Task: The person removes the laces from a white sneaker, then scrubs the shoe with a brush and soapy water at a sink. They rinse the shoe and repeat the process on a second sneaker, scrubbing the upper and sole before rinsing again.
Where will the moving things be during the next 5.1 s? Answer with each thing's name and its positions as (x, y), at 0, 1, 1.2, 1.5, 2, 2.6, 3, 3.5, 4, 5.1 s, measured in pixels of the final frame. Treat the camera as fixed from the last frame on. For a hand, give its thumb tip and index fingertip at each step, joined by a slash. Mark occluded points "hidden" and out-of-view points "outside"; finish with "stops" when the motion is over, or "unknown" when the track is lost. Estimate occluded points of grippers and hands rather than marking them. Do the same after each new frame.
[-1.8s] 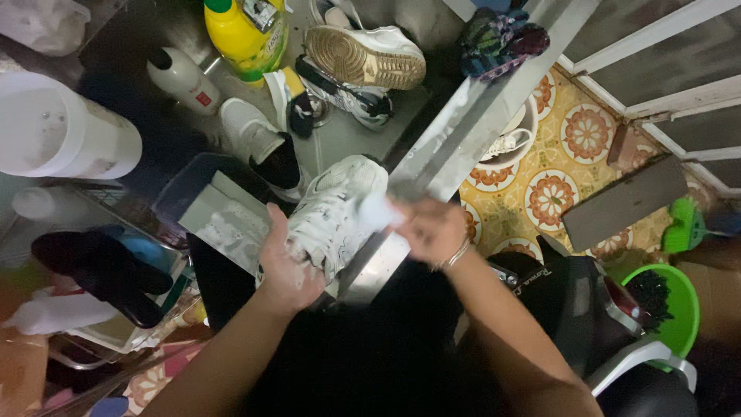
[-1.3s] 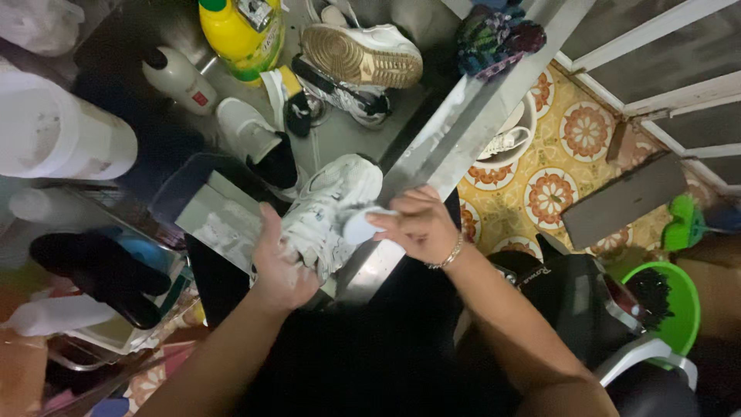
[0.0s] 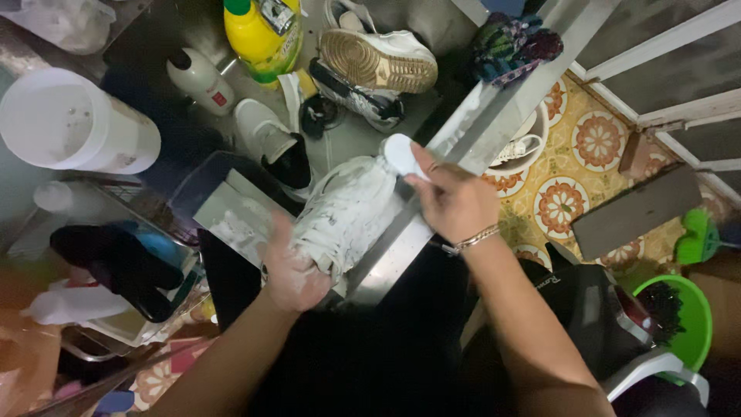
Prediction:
white New Balance sneaker: (344, 217) (299, 230) (289, 237) (286, 241) (323, 154) (307, 91) (313, 120) (312, 109) (324, 131) (326, 147)
white scrubbing brush: (405, 160) (286, 109) stops
white shoelace: (323, 232) (302, 231) (289, 235) (320, 259) (323, 209) (327, 160) (328, 188) (356, 181) (315, 192) (345, 213)
left hand: (272, 210)/(348, 203) (244, 215)/(312, 204) (235, 231)/(309, 216) (218, 227)/(296, 210) (244, 179)/(315, 195) (212, 150)/(314, 115) (218, 168)/(311, 121) (233, 158)/(298, 144) (254, 173)/(308, 189) (318, 181)/(324, 170)
right hand: (391, 200)/(392, 169) (326, 266)/(315, 247) (302, 259)/(293, 261) (390, 212)/(381, 222) (347, 239)/(346, 218) (349, 206)/(351, 190) (353, 201)/(365, 217) (389, 171)/(412, 204) (312, 200)/(317, 189) (379, 223)/(370, 234)

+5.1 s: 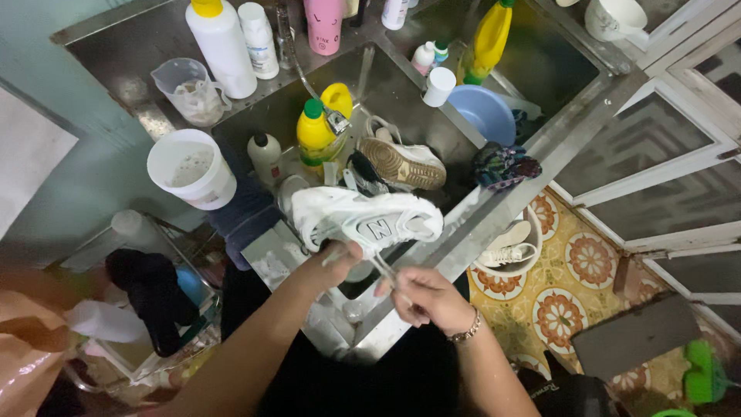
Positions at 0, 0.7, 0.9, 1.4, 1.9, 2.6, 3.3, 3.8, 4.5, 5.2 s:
white New Balance sneaker: (365, 220) (362, 215) (358, 227) (338, 218) (366, 224) (348, 220) (356, 206) (360, 225) (332, 215) (356, 232)
white shoelace: (383, 268) (402, 267) (407, 262) (407, 270) (401, 239) (411, 250) (374, 244) (383, 246) (440, 256) (380, 263)
left hand: (354, 247)/(359, 239) (370, 257)/(374, 236) (368, 255)/(369, 236) (353, 242)/(355, 236) (379, 258)/(382, 245) (361, 252)/(362, 239) (359, 243)/(360, 220) (365, 261)/(373, 249) (354, 239)/(352, 226) (367, 265)/(371, 249)
right hand: (411, 280)/(402, 289) (435, 257)/(428, 286) (458, 252)/(453, 276) (543, 331)/(531, 354) (388, 253)/(391, 240) (442, 245)/(446, 263) (403, 260)/(405, 237) (381, 254)/(389, 246) (578, 296)/(562, 304) (384, 277)/(386, 264)

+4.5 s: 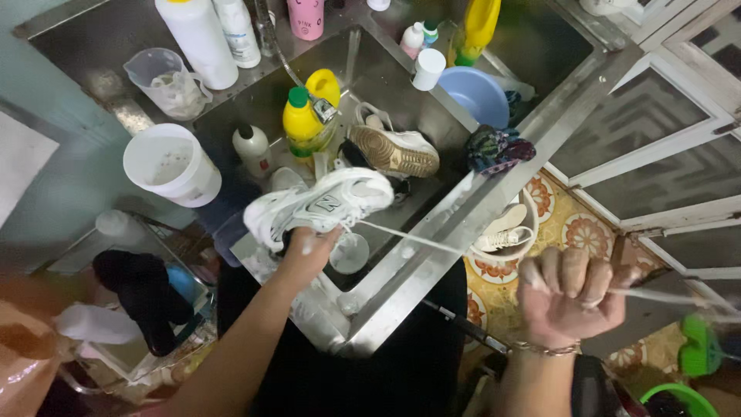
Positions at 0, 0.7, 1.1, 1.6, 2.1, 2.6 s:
white New Balance sneaker: (318, 205) (343, 221) (337, 203) (329, 205) (350, 204) (349, 210)
white shoelace: (428, 242) (367, 251) (383, 238) (403, 245) (367, 229) (379, 239)
left hand: (342, 229)/(341, 215) (356, 254)/(360, 238) (347, 236)/(343, 236) (347, 230)/(350, 229) (359, 235)/(357, 225) (353, 239)/(356, 228)
right hand: (568, 276)/(552, 286) (372, 266)/(374, 252) (423, 266)/(417, 281) (598, 292)/(554, 311) (368, 225)/(375, 217) (376, 236)/(392, 243)

